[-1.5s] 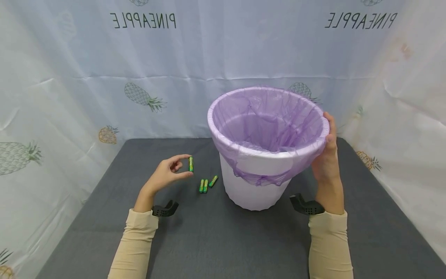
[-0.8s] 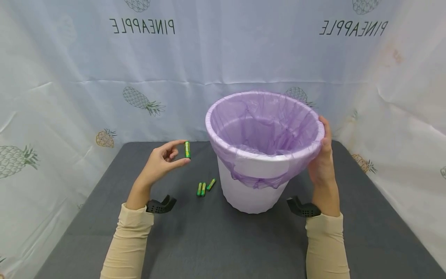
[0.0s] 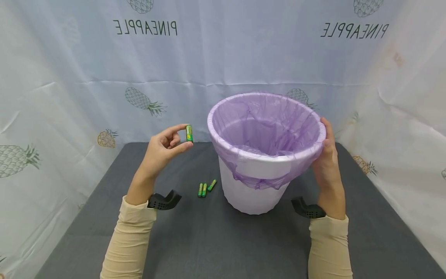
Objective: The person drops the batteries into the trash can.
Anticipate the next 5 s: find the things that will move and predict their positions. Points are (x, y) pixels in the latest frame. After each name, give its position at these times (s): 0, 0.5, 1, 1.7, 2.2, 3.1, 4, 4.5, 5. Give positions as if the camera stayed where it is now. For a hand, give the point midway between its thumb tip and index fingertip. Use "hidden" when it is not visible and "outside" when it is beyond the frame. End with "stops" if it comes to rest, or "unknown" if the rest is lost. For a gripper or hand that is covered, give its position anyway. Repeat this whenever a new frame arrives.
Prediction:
green and yellow battery: (190, 134) (197, 128) (209, 119) (210, 118) hidden hidden hidden hidden hidden
left hand: (188, 136) (196, 131) (208, 122) (210, 119) (213, 119) (197, 137) (191, 156) (192, 164) (194, 176)

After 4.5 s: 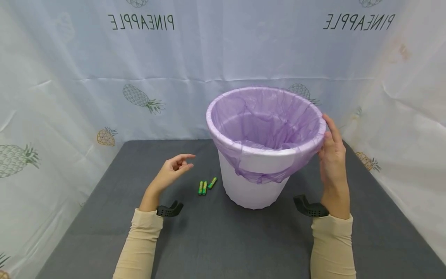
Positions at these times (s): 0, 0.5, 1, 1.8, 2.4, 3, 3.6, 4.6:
green and yellow battery: (201, 188) (201, 188) (201, 188) (201, 188) (200, 185) (199, 181) (196, 173) (197, 151)
left hand: (192, 163) (194, 174) (198, 184) (200, 191) (200, 189) (199, 185) (197, 177) (197, 156)

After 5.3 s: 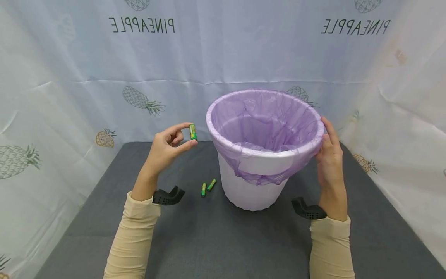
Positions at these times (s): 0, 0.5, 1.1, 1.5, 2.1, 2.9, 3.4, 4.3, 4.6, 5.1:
green and yellow battery: (193, 133) (198, 125) (211, 118) (214, 119) hidden hidden hidden hidden hidden hidden
left hand: (192, 136) (197, 129) (210, 122) (213, 123) (207, 124) (194, 146) (194, 156) (195, 165) (199, 169) (201, 178)

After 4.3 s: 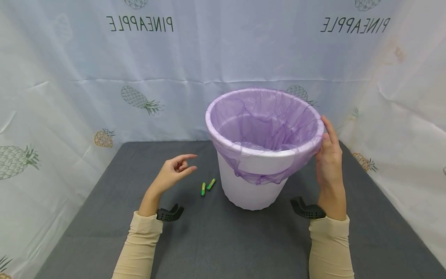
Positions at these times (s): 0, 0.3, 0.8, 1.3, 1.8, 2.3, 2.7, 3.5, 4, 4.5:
green and yellow battery: (203, 189) (203, 189) (203, 189) (203, 189) (203, 189) (203, 188) (202, 186) (201, 179) (201, 173) (196, 163)
left hand: (195, 164) (198, 169) (201, 178) (203, 189) (203, 191) (203, 192) (202, 189) (202, 181) (201, 176) (196, 165)

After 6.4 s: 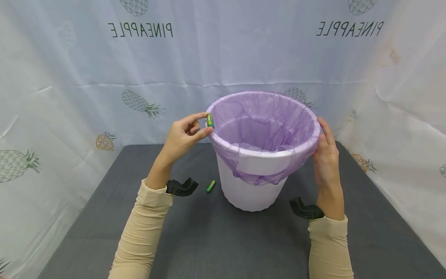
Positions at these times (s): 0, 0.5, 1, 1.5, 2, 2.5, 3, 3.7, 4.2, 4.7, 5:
left hand: (210, 124) (212, 123) (208, 123) (197, 138) (197, 153) (196, 159) (198, 167) (203, 176) (208, 183) (210, 186) (211, 188)

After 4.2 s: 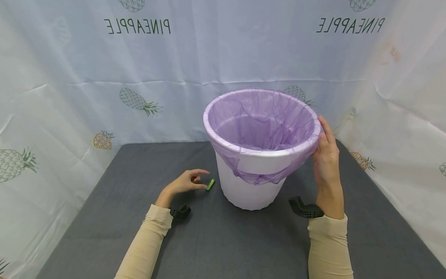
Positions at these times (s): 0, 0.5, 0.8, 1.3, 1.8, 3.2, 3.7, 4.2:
green and yellow battery: (210, 184) (210, 184) (210, 184) (210, 184) (209, 184) (202, 169) (200, 164) (198, 159)
left hand: (207, 182) (209, 185) (210, 187) (210, 188) (210, 187) (202, 174) (200, 168) (198, 162)

